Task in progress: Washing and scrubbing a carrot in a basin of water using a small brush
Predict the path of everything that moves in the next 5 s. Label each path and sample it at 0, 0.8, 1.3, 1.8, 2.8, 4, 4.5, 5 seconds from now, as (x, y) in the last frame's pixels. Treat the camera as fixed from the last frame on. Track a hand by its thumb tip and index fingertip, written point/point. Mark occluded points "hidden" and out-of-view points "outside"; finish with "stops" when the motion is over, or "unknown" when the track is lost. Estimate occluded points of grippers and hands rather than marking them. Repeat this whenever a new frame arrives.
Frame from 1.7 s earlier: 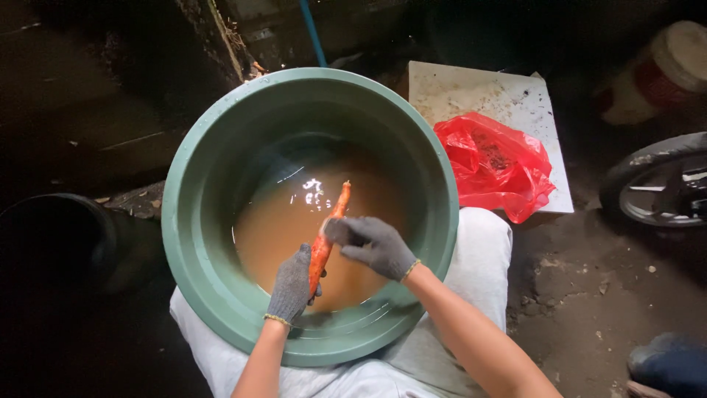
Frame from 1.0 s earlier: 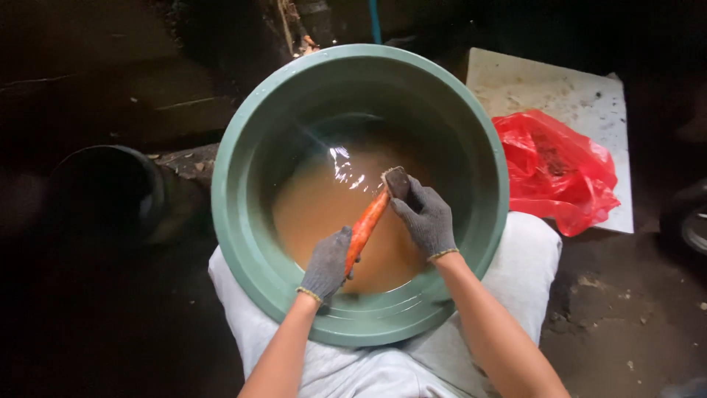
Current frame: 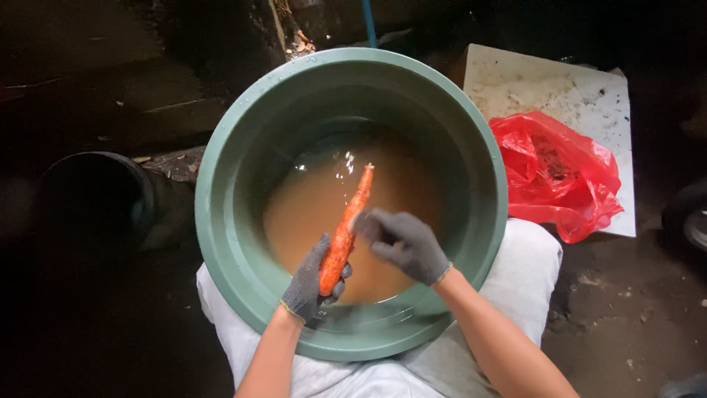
small scrubbing brush: (371, 228) (376, 216) (362, 245) (395, 198) (340, 260) (348, 243) (360, 226) (407, 180)
left hand: (322, 234)/(347, 254) (331, 239)/(347, 259) (322, 237)/(346, 258) (309, 231)/(342, 241) (292, 230)/(339, 237) (294, 233)/(341, 235) (296, 238)/(338, 238) (304, 238)/(335, 238)
right hand: (363, 251)/(367, 214) (372, 239)/(380, 205) (361, 270)/(365, 233) (385, 214)/(404, 201) (339, 280)/(341, 244) (343, 270)/(349, 233) (345, 248)/(356, 216) (403, 190)/(418, 180)

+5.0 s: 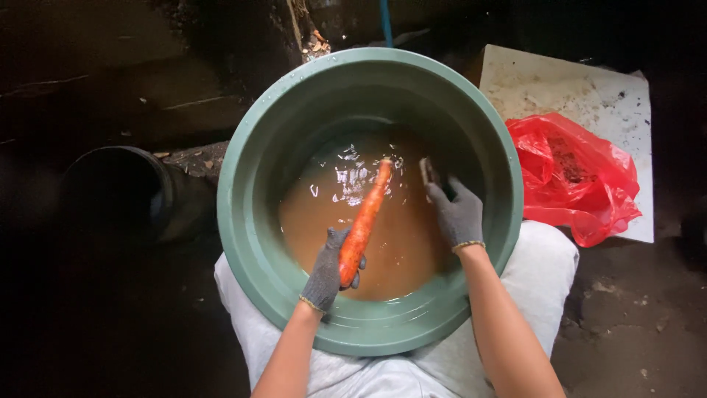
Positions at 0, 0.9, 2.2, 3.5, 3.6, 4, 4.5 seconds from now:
orange carrot: (363, 224) (363, 217) (365, 234) (369, 207) (365, 215) (369, 214) (359, 203)
small scrubbing brush: (432, 179) (363, 234) (378, 230) (364, 234) (385, 203) (363, 238) (420, 190)
left hand: (328, 229)/(357, 232) (321, 223)/(358, 238) (348, 227)/(365, 242) (358, 243)/(338, 211) (358, 242)/(339, 210) (352, 242)/(340, 212) (355, 237)/(324, 213)
right hand: (429, 188)/(442, 180) (360, 256)/(366, 220) (378, 252)/(383, 221) (359, 255)/(363, 220) (369, 223)/(379, 194) (360, 261)/(368, 227) (410, 200)/(431, 197)

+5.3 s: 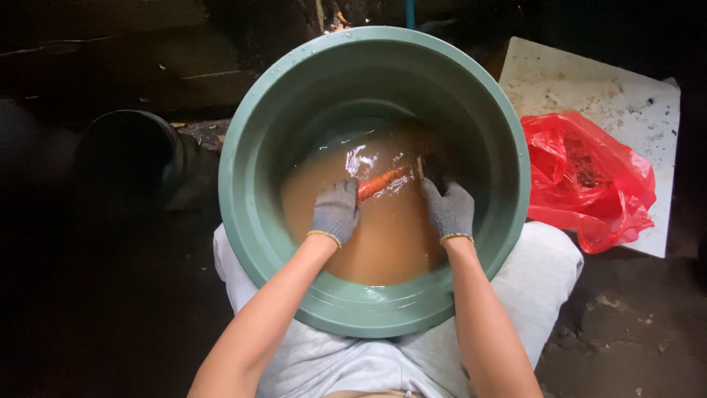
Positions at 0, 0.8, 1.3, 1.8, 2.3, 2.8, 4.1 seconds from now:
orange carrot: (373, 186) (363, 192) (351, 212) (354, 203) (353, 202) (344, 204) (344, 215)
small scrubbing brush: (430, 172) (365, 210) (372, 200) (393, 193) (390, 194) (371, 199) (390, 199)
left hand: (356, 205)/(353, 181) (363, 219)/(341, 210) (367, 229)/(341, 205) (368, 230)/(343, 202) (367, 228)/(343, 200) (352, 223)/(329, 199) (348, 223)/(332, 218)
right hand: (423, 182)/(439, 190) (364, 222)/(367, 201) (370, 213)/(382, 193) (381, 204)/(399, 188) (385, 203)/(393, 199) (367, 204)/(375, 192) (380, 211)/(390, 213)

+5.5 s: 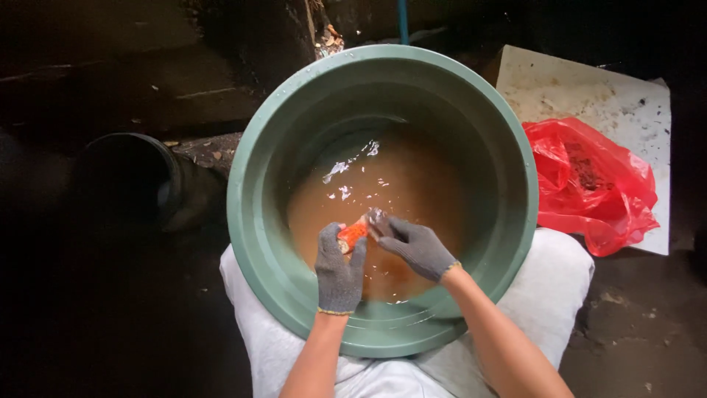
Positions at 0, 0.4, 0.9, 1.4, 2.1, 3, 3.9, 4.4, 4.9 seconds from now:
orange carrot: (352, 232) (354, 226) (356, 225) (356, 235) (350, 227) (356, 216) (378, 222) (382, 226) (373, 216)
small scrubbing brush: (381, 226) (374, 229) (397, 206) (376, 224) (414, 204) (428, 198) (423, 198) (437, 184) (452, 181)
left hand: (362, 238)/(343, 225) (378, 245)/(344, 229) (378, 245)/(341, 228) (369, 253)/(350, 229) (341, 240)/(327, 233) (313, 239)/(322, 241) (382, 269)/(370, 261) (373, 260)/(361, 243) (369, 253)/(363, 245)
right hand: (380, 245)/(384, 232) (376, 249)/(377, 233) (391, 216)/(404, 205) (382, 240)/(377, 220) (407, 212)/(418, 213) (441, 202)/(429, 207) (428, 219)/(413, 194) (435, 203)/(441, 183) (452, 200)/(455, 179)

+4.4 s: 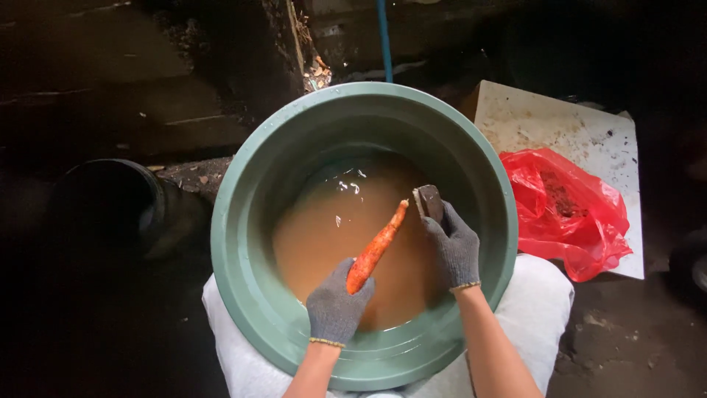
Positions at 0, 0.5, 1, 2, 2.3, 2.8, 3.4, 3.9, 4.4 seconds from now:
orange carrot: (376, 248) (366, 238) (360, 238) (362, 251) (358, 249) (360, 237) (360, 246) (363, 248) (367, 254)
small scrubbing brush: (429, 206) (443, 202) (397, 227) (427, 211) (405, 223) (369, 253) (365, 271) (405, 215) (389, 249)
left hand: (367, 283)/(355, 265) (363, 276)/(357, 267) (361, 275)/(353, 269) (318, 258)/(365, 272) (316, 253)/(368, 263) (326, 258)/(348, 249) (321, 266)/(352, 257) (321, 263)/(355, 256) (343, 277)/(359, 261)
right hand: (427, 224)/(432, 204) (443, 222)/(445, 200) (397, 251)/(394, 227) (421, 218)/(437, 209) (392, 234)/(414, 236) (371, 276)/(373, 240) (373, 294)/(370, 263) (405, 234)/(417, 209) (400, 270)/(389, 240)

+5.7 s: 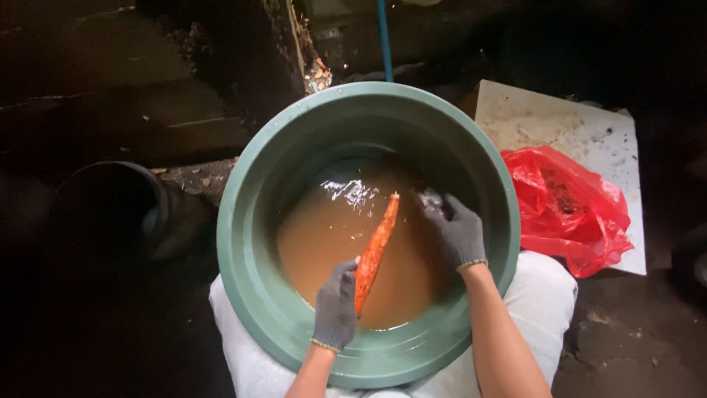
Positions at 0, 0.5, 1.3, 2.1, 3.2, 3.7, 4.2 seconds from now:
orange carrot: (374, 252) (344, 255) (355, 258) (361, 243) (369, 235) (365, 235) (359, 245)
small scrubbing brush: (434, 205) (394, 227) (363, 253) (423, 196) (361, 256) (363, 263) (419, 209)
left hand: (350, 275)/(361, 266) (305, 262)/(340, 269) (311, 259)/(348, 263) (325, 262)/(351, 251) (360, 272)/(336, 250) (359, 272)/(328, 248) (343, 266)/(346, 267)
right hand: (429, 213)/(436, 202) (387, 241)/(402, 233) (370, 273)/(369, 246) (417, 209)/(432, 190) (367, 278)/(369, 245) (368, 287)/(369, 249) (426, 228)/(427, 200)

